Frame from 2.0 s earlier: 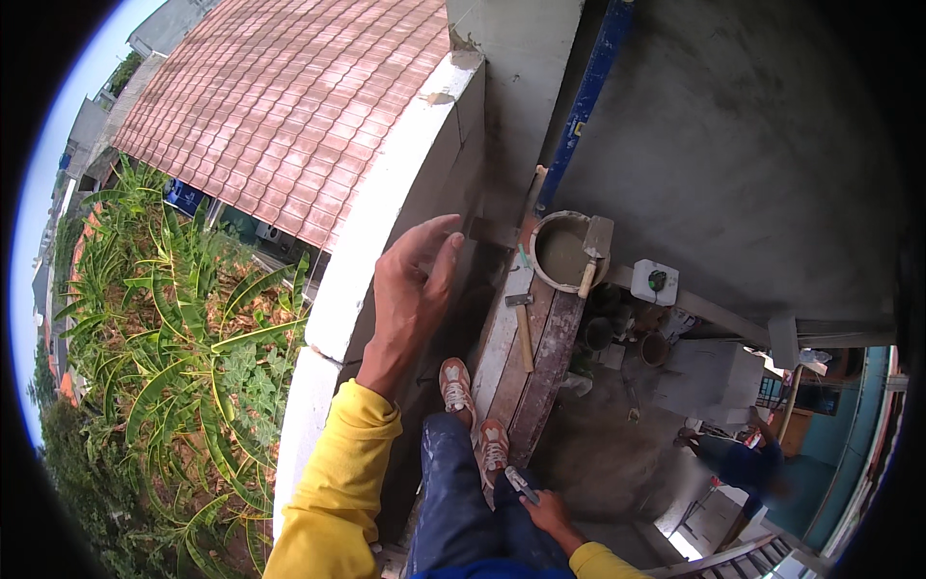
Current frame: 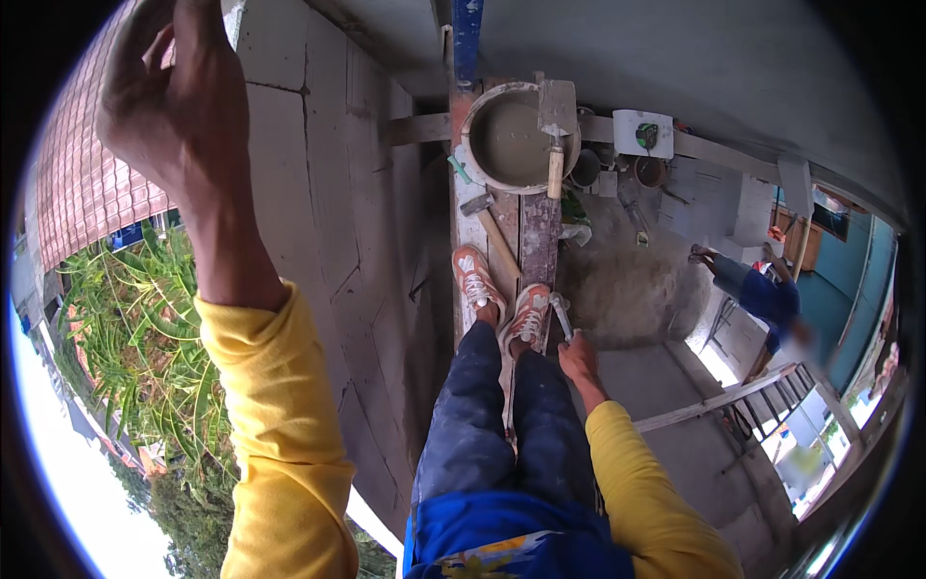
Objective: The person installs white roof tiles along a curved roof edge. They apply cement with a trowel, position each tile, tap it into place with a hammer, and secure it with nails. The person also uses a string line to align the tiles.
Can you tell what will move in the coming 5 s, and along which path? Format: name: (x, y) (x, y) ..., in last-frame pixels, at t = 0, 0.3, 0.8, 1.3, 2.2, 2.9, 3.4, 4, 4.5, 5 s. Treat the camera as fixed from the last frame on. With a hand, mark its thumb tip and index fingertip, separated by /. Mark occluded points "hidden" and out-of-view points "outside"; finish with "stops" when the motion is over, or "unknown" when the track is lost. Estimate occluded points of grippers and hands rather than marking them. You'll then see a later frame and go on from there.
claw hammer with orange and black grip: (564, 321) (548, 257) (531, 222) stops
square trowel with wooden handle: (557, 116) (557, 116) (557, 116) (535, 136) (513, 131) (540, 151) outside (221, 10) (218, 172) outside
right hand: (556, 337)/(570, 334) (539, 260)/(548, 253) (561, 189)/(571, 185) (553, 167)/(571, 167) (524, 142)/(540, 148) (568, 190)/(569, 207) (371, 28)/(385, 13) outside (275, 123)/(233, 133) (315, 33)/(321, 2)

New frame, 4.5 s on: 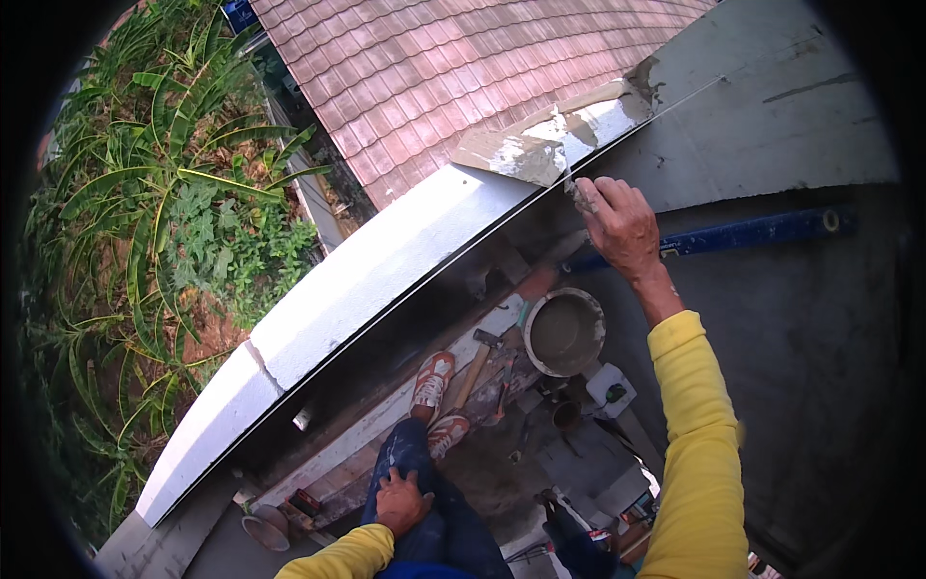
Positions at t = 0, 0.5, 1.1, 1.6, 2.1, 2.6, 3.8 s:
square trowel with wooden handle: (514, 156) (630, 108) (562, 284) (547, 422) (535, 426) (539, 414) (560, 345)
left hand: (432, 497)/(412, 474) (433, 498)/(413, 471) (548, 353)/(544, 319) (667, 192)/(658, 152) (673, 132)/(655, 104) (644, 205)/(630, 174) (417, 505)/(392, 463)
right hand: (587, 210)/(581, 184) (611, 186)/(629, 178) (521, 328)/(539, 324) (507, 450)/(524, 452) (491, 455)/(503, 457) (492, 447)/(504, 449) (548, 376)/(552, 381)

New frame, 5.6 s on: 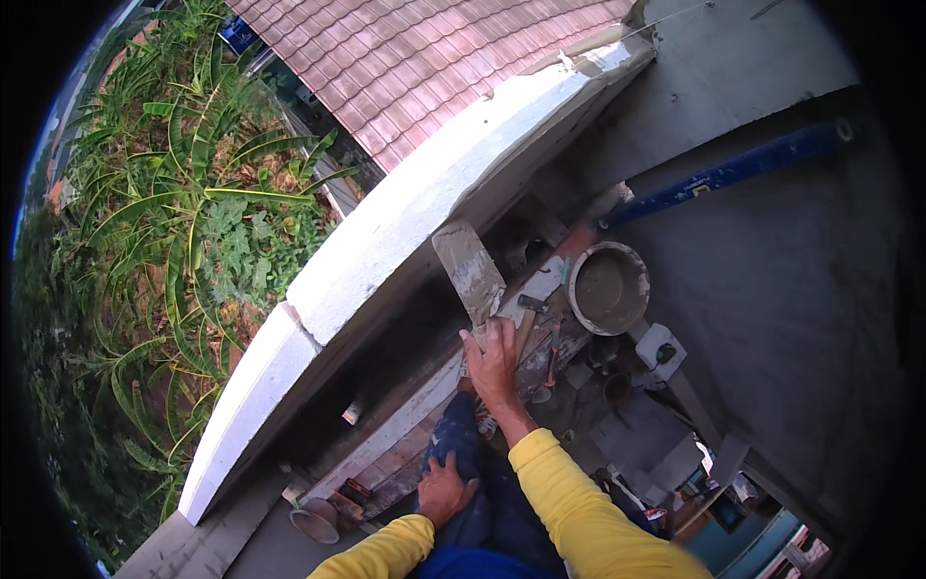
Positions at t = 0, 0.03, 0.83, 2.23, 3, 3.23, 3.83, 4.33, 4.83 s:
square trowel with wooden handle: (472, 275) (474, 276) (607, 294) (569, 77) (351, 225) (473, 189) (445, 190) (601, 300) (600, 281)
right hand: (474, 325)/(489, 311) (474, 334)/(492, 318) (604, 326)/(609, 331) (649, 135)/(642, 105) (440, 292)/(437, 261) (505, 270)/(501, 270) (456, 264)/(466, 252) (577, 356)/(594, 346) (608, 301)/(612, 300)

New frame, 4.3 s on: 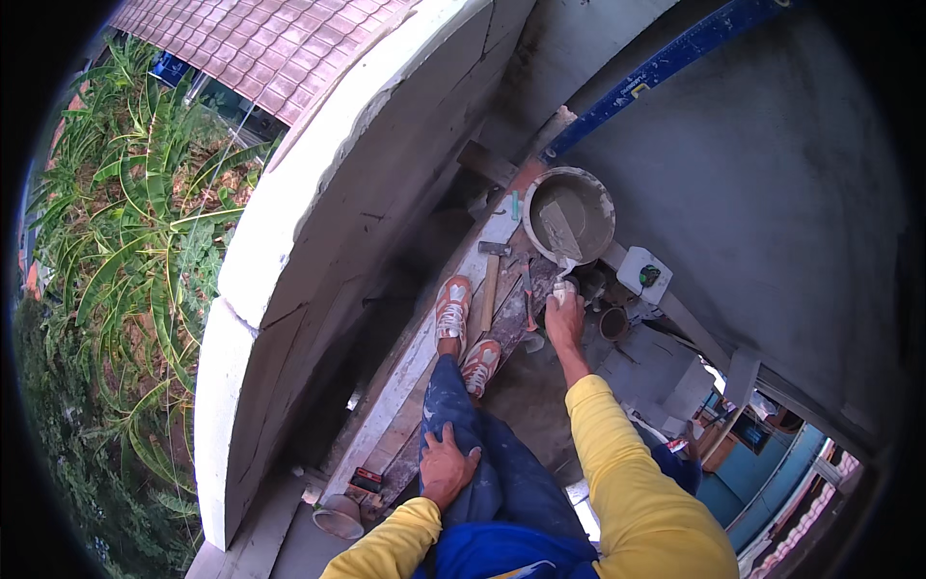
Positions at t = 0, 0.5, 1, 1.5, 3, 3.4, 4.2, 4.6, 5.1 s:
square trowel with wooden handle: (561, 234) (561, 217) (573, 203) (594, 227) outside hidden outside outside outside
left hand: (478, 453)/(444, 426) (465, 452)/(432, 421) (462, 444)/(429, 413) (462, 434)/(430, 405) (477, 410)/(446, 385) (487, 412)/(458, 388) (498, 410)/(463, 387) stops
right hand: (548, 298)/(565, 284) (574, 236)/(579, 234) (584, 236)/(587, 236) (592, 272)/(608, 266) (699, 31)/(717, 32) unknown

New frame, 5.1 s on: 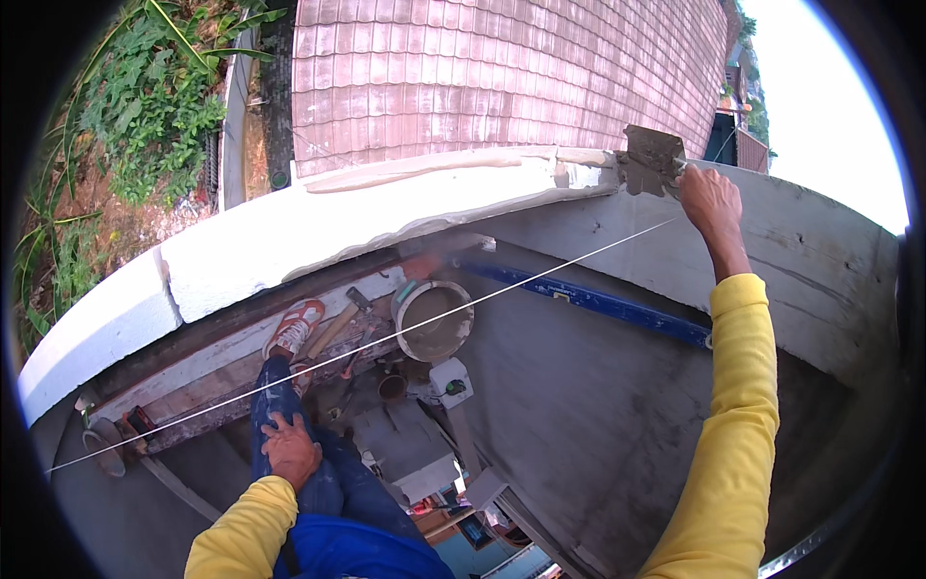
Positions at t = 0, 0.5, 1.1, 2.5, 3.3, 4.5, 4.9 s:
square trowel with wooden handle: (654, 161) (715, 172) (717, 179) (749, 269) (411, 389) (370, 405) (381, 415)
white lightweight concrete block: hidden hidden hidden (199, 424) (180, 423) (190, 368) (189, 382)
left hand: (319, 449)/(293, 415) (321, 448)/(296, 415) (319, 448)/(294, 414) (314, 449)/(291, 416) (220, 411)/(205, 406) (196, 399)/(161, 380) (200, 429)/(156, 403)
right hand: (682, 184)/(696, 186) (750, 216)/(758, 212) (749, 205)/(758, 216) (719, 328)/(711, 326) (404, 425)/(396, 430) (354, 437)/(349, 441) (362, 444)/(357, 450)

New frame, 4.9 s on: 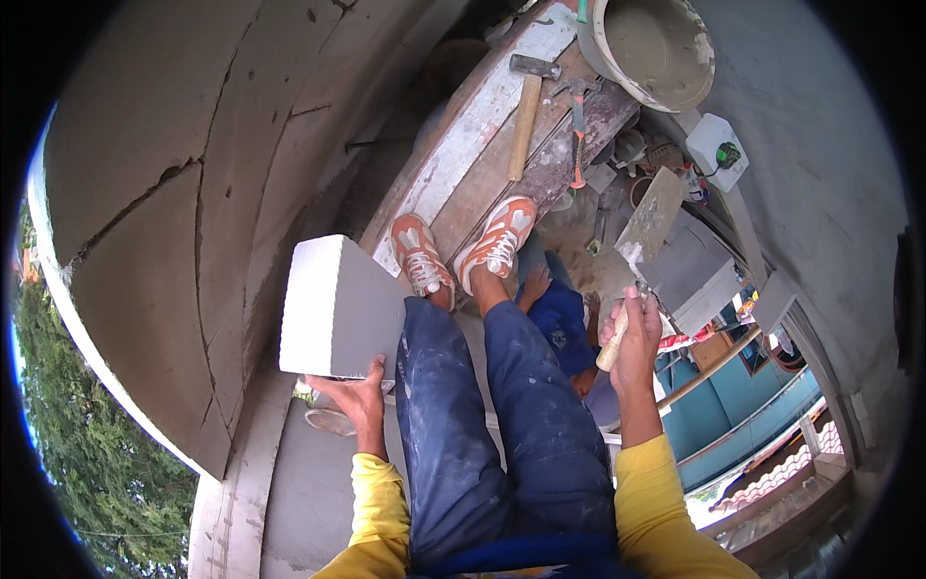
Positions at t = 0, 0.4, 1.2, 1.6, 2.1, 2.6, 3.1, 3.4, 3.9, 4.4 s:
square trowel with wooden handle: (650, 220) (663, 227) (672, 68) (634, 43) (739, 65) (730, 104) (783, 10) (710, 112) outside (617, 13)
white lightweight concrete block: (342, 308) (362, 302) (434, 88) (470, 86) (647, 9) (719, 16) outside hidden outside outside
left hand: (379, 360)/(307, 360) (398, 378)/(349, 357) (485, 225)/(450, 207) (497, 242)/(483, 203) (586, 159)/(462, 10) (617, 137)/outside (629, 110)/outside (615, 96)/outside (545, 124)/outside (510, 123)/(366, 10)
right hand: (633, 286)/(626, 300) (641, 295)/(632, 306) (689, 106)/(693, 107) (651, 67)/(659, 68) (741, 150)/(732, 145) (736, 184)/(763, 176) (809, 163)/(832, 135) (749, 252)/(787, 226) (757, 103)/(777, 77) (765, 182)/(710, 177)

